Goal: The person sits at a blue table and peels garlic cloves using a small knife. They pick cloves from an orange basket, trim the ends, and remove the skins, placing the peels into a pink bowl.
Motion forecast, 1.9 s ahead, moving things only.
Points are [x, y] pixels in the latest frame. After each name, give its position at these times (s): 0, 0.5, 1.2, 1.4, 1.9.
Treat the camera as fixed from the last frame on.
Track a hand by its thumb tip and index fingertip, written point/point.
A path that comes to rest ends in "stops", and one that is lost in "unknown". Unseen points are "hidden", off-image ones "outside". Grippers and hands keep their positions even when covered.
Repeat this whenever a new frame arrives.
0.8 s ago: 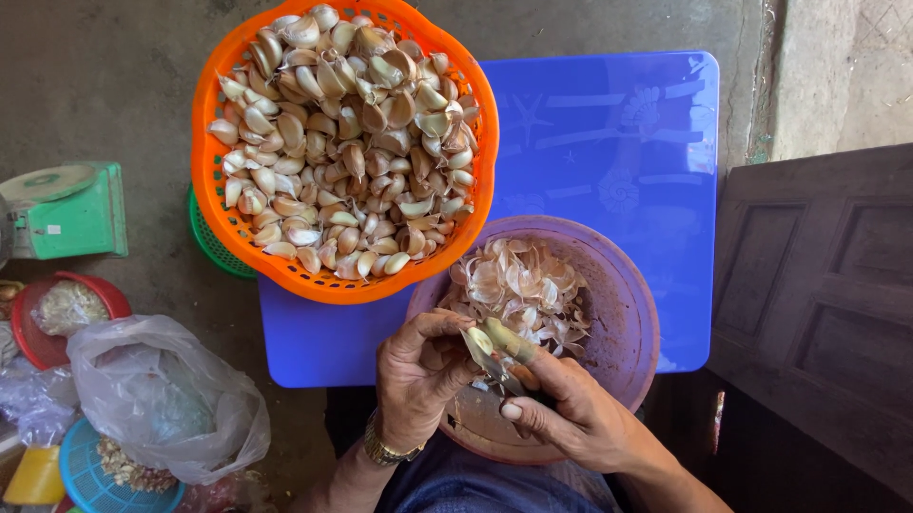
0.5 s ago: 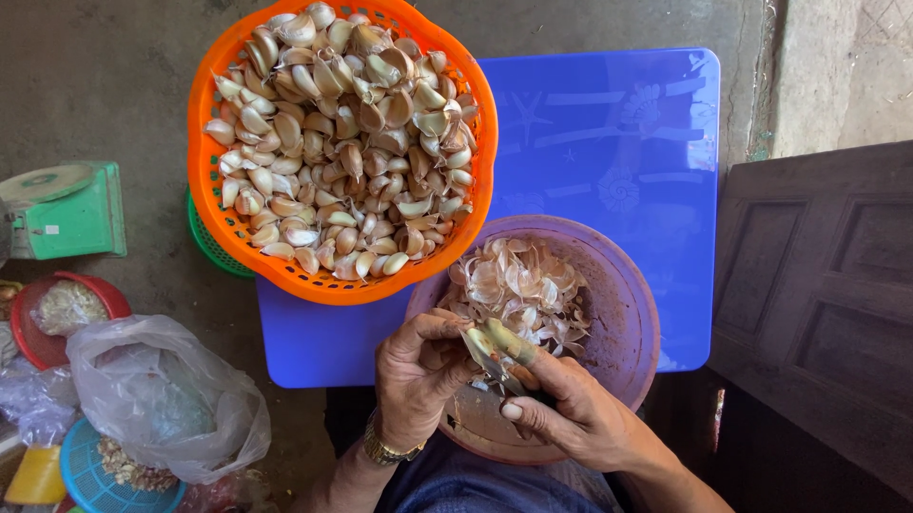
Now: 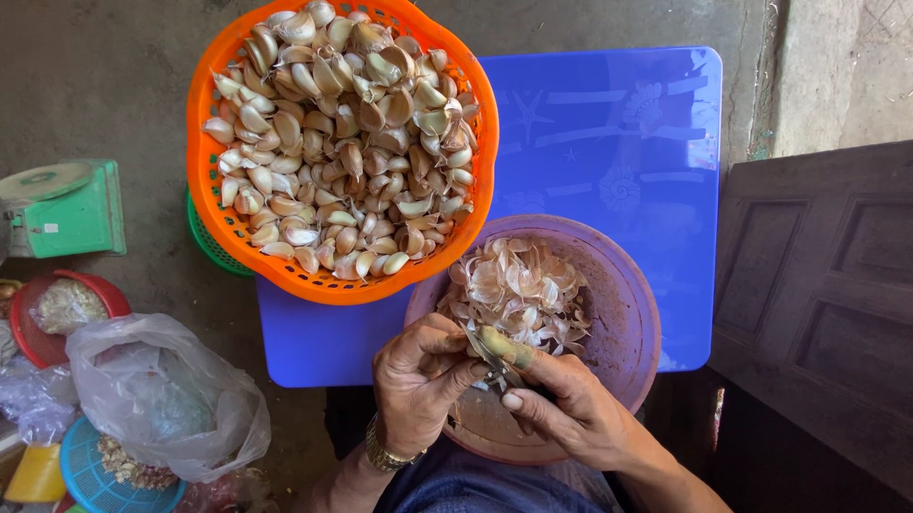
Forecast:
right hand: [509, 395]/[483, 331] [523, 407]/[492, 326] [523, 408]/[487, 334] [524, 406]/[484, 334] [511, 409]/[494, 320]

